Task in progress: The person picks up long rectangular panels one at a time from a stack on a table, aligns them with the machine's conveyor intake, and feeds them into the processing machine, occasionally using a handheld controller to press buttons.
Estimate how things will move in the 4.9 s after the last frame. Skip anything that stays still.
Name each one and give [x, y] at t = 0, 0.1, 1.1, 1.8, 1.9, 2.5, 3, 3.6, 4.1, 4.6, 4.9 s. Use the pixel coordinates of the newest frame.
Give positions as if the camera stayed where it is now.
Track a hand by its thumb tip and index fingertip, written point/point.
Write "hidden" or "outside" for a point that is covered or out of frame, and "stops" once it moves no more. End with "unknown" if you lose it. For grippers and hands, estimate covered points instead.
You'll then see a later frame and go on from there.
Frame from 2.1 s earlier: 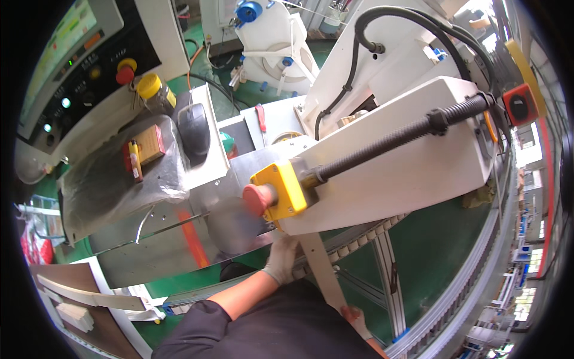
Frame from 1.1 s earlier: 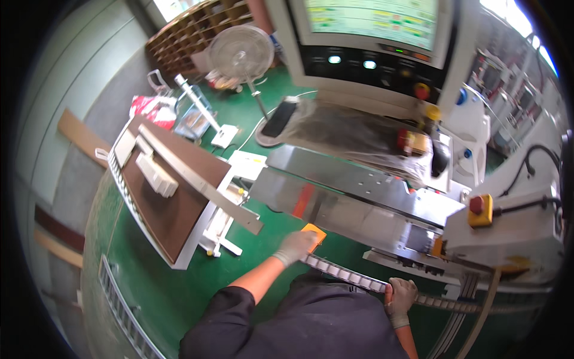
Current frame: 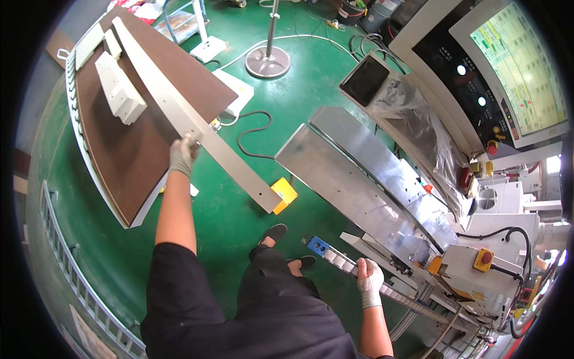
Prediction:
long narrow cream panel: [190, 124] [194, 132] [299, 323] [347, 324] [343, 328] [364, 316] [381, 295] [390, 307] [409, 325] outside outside
left hand: [187, 133]/[192, 137] [212, 159]/[216, 163] [263, 238]/[273, 238] [354, 304]/[352, 304] [352, 310]/[350, 308] [375, 277]/[378, 268] [397, 263]/[382, 266] [408, 275]/[391, 283] [435, 283]/[428, 293] [405, 299]/[397, 294] [347, 237]/[336, 235]
right hand: [362, 260]/[361, 263] [356, 258]/[356, 256] outside outside outside [330, 347]/[332, 344] [344, 335]/[331, 341] [343, 346]/[338, 348] [362, 347]/[363, 347] [412, 304]/[415, 302] [391, 282]/[389, 283]

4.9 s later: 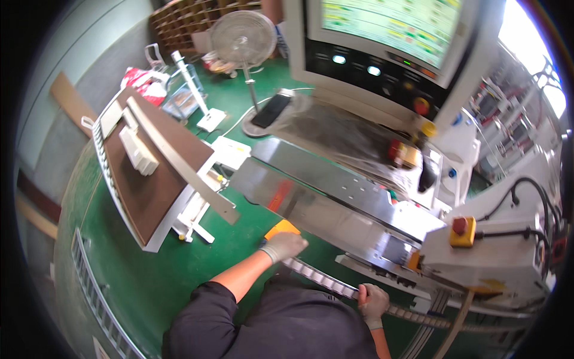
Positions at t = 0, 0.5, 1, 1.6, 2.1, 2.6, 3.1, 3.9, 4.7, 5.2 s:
long narrow cream panel: [178, 165] [180, 169] [168, 168] [171, 184] [206, 264] [234, 342] outside outside outside outside
left hand: [304, 244]/[298, 246] [238, 229]/[244, 237] [235, 234]/[245, 236] [197, 203]/[211, 201] [230, 241]/[245, 240] [265, 321]/[275, 324] [272, 343]/[282, 348] [282, 339]/[281, 339] [317, 300]/[320, 300] [328, 301]/[325, 301]
right hand: [363, 286]/[364, 289] [366, 279]/[368, 284] [268, 251]/[273, 240] [335, 311]/[342, 311] outside outside outside outside outside outside

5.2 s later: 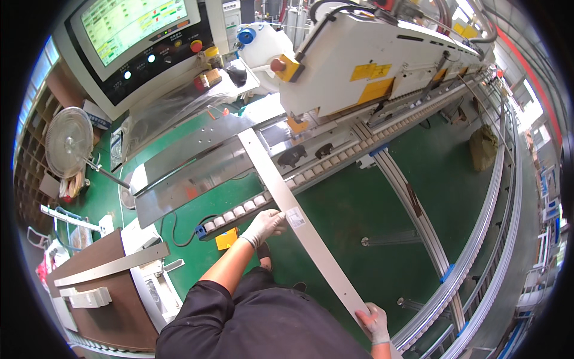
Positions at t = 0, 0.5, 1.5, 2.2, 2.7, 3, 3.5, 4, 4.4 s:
long narrow cream panel: [316, 250] [312, 231] [358, 201] [398, 158] [498, 156] stops
long narrow cream panel: [112, 267] [112, 267] [112, 267] [112, 267] [112, 267] [112, 266] [104, 270] [150, 267] [188, 260]
left hand: [283, 213]/[284, 217] [268, 169]/[267, 179] [314, 147]/[317, 156] [341, 153]/[338, 152] [188, 236]/[183, 235] [169, 261]/[174, 257] [192, 241]/[202, 234] [138, 273]/[140, 265] [168, 245]/[178, 240]
right hand: [357, 312]/[363, 308] [329, 252]/[333, 257] [376, 229]/[379, 237] [378, 161]/[382, 149] [297, 176]/[300, 175] [275, 182]/[281, 182] [200, 232]/[193, 219] [330, 199]/[338, 201] [387, 245]/[393, 248]

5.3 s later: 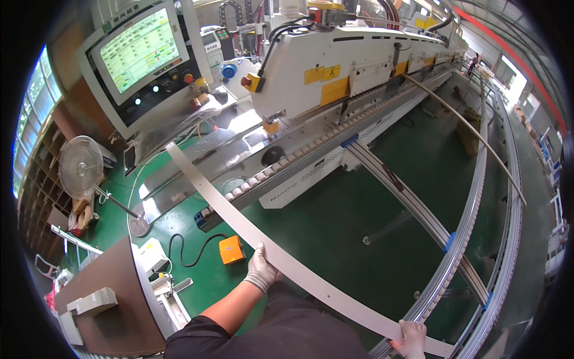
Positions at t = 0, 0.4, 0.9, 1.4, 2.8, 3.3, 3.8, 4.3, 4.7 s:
long narrow cream panel: [279, 258] [284, 256] [304, 246] [289, 204] [323, 167] [355, 132] [408, 126] stops
left hand: [258, 239]/[268, 238] [246, 218]/[253, 221] [300, 245]/[306, 251] [248, 189]/[246, 186] [288, 145]/[293, 156] [307, 125]/[315, 135] [284, 175]/[277, 167] [239, 221]/[225, 208] [220, 282]/[219, 282]
right hand: [391, 336]/[400, 320] outside/[435, 356] [446, 339]/[447, 334] [318, 236]/[327, 226] [358, 210]/[362, 218] [372, 178]/[373, 177] [305, 178]/[301, 167] [272, 193]/[270, 174] [224, 225]/[218, 206]

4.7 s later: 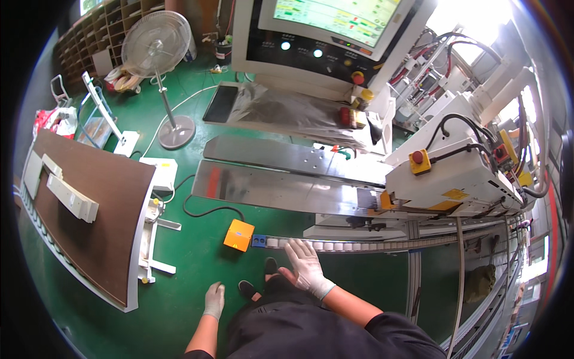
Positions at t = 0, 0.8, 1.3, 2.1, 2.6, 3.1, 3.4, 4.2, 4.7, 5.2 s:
short cream panel with drilled holes: [70, 197] [70, 197] [72, 201] [249, 210] [360, 214] [367, 204] [363, 203] [358, 218] [367, 213] [394, 220]
left hand: [222, 287]/[219, 282] [91, 243]/[95, 242] [92, 221]/[96, 227] [247, 221]/[253, 220] [292, 208]/[297, 190] [290, 212]/[294, 193] [289, 212]/[293, 193] [326, 237]/[325, 236] [345, 216]/[344, 227] [372, 221]/[368, 233]
right hand: [282, 267]/[288, 244] [231, 253]/[235, 242] [200, 265]/[205, 259] [263, 260]/[282, 243] [339, 249]/[356, 241] [346, 244]/[360, 237] [341, 245]/[358, 235] [356, 268]/[348, 273] [349, 260]/[341, 262] [378, 259]/[370, 264]

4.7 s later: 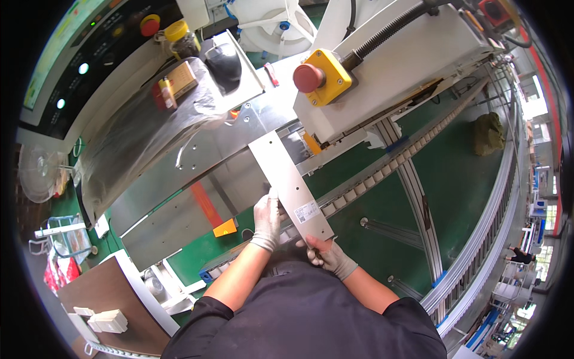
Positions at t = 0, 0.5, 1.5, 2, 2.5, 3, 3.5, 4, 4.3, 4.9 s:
short cream panel with drilled holes: [291, 187] [340, 168] hidden hidden hidden hidden hidden hidden hidden hidden
stack of short cream panels: [109, 321] [109, 321] [109, 321] [109, 321] [109, 321] [109, 321] [107, 319] [115, 321] [123, 323] [122, 330]
left hand: [274, 190]/[283, 197] [318, 167]/[322, 181] [216, 240]/[217, 238] [166, 303]/[167, 297] [158, 330]/[160, 323] [123, 334]/[126, 328] [113, 326]/[111, 315] [117, 322]/[115, 315] [124, 324]/[122, 314] [161, 334]/[164, 322]
right hand: [308, 237]/[303, 240] [348, 213]/[341, 221] [276, 226]/[271, 220] [190, 261]/[192, 252] [127, 290]/[129, 287] [99, 295]/[102, 294] [99, 315]/[101, 311] [107, 312]/[109, 307] [110, 311]/[113, 306] [139, 324]/[140, 315]

